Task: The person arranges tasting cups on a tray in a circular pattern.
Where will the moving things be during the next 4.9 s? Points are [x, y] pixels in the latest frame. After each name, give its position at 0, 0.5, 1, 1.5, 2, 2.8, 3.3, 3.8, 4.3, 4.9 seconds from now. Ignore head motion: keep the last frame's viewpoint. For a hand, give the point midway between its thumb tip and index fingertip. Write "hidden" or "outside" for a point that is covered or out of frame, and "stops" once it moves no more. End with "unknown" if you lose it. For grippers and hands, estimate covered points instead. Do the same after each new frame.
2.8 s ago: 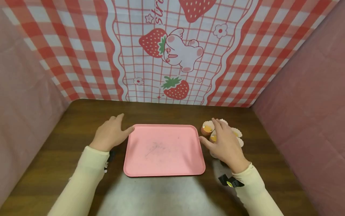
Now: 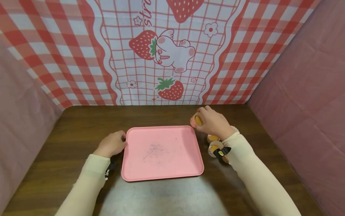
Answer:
orange-tinted paper tasting cup: [197, 121] [194, 121] [182, 124] [170, 128] [168, 130] stops
right hand: [199, 122] [197, 121] [185, 124] [171, 129] [168, 130] [169, 130] [169, 130] [169, 131] [172, 126] [198, 123]

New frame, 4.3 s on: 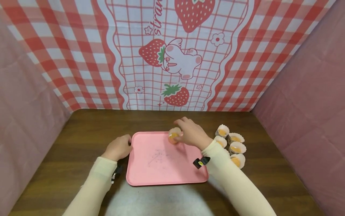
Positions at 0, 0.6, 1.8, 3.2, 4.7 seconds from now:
white paper tasting cup: [222, 132] [222, 132] [222, 132] [219, 129] [194, 137]
right hand: [177, 131] [203, 129] [222, 127] [220, 127] [194, 136]

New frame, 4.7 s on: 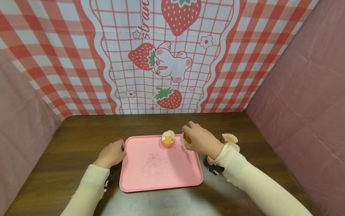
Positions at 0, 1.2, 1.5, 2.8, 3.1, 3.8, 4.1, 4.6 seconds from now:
white paper tasting cup: [186, 139] [179, 147] stops
right hand: [187, 139] [179, 145] [179, 144] [189, 135] [192, 134] [194, 137] [192, 138] [190, 139]

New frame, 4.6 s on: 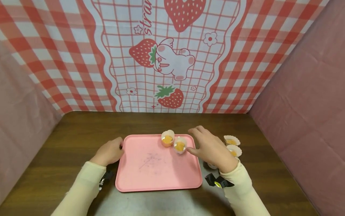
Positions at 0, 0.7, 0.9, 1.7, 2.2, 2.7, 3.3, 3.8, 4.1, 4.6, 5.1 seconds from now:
tan paper tasting cup: [214, 146] [214, 146] [214, 146] [214, 146] [212, 146] [212, 144] [207, 137] [196, 137] [193, 139] stops
right hand: [190, 140] [189, 141] [190, 140] [209, 141] [213, 145] [213, 144] [208, 135] [197, 134] [194, 137] stops

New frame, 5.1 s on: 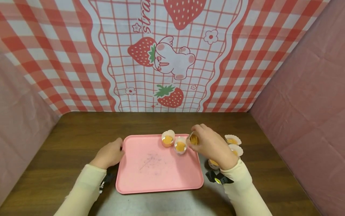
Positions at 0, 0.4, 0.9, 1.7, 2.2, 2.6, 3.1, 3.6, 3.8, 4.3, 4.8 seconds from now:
tan paper tasting cup: [192, 140] [192, 141] [191, 141] [189, 143] [189, 144] [188, 150] [187, 157] [186, 160] [185, 162] [184, 160] [183, 159]
right hand: [193, 138] [192, 139] [191, 139] [190, 142] [189, 143] [187, 149] [188, 157] [187, 158] [186, 158] [185, 157] [183, 153]

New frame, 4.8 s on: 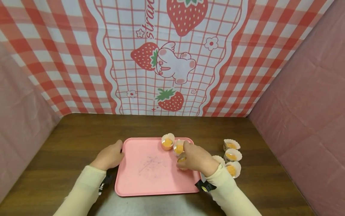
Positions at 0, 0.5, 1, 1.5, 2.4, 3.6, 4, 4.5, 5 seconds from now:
right hand: [183, 156] [189, 148] [188, 142] [189, 141] [190, 142] [190, 147] [201, 150] [211, 158] [213, 162]

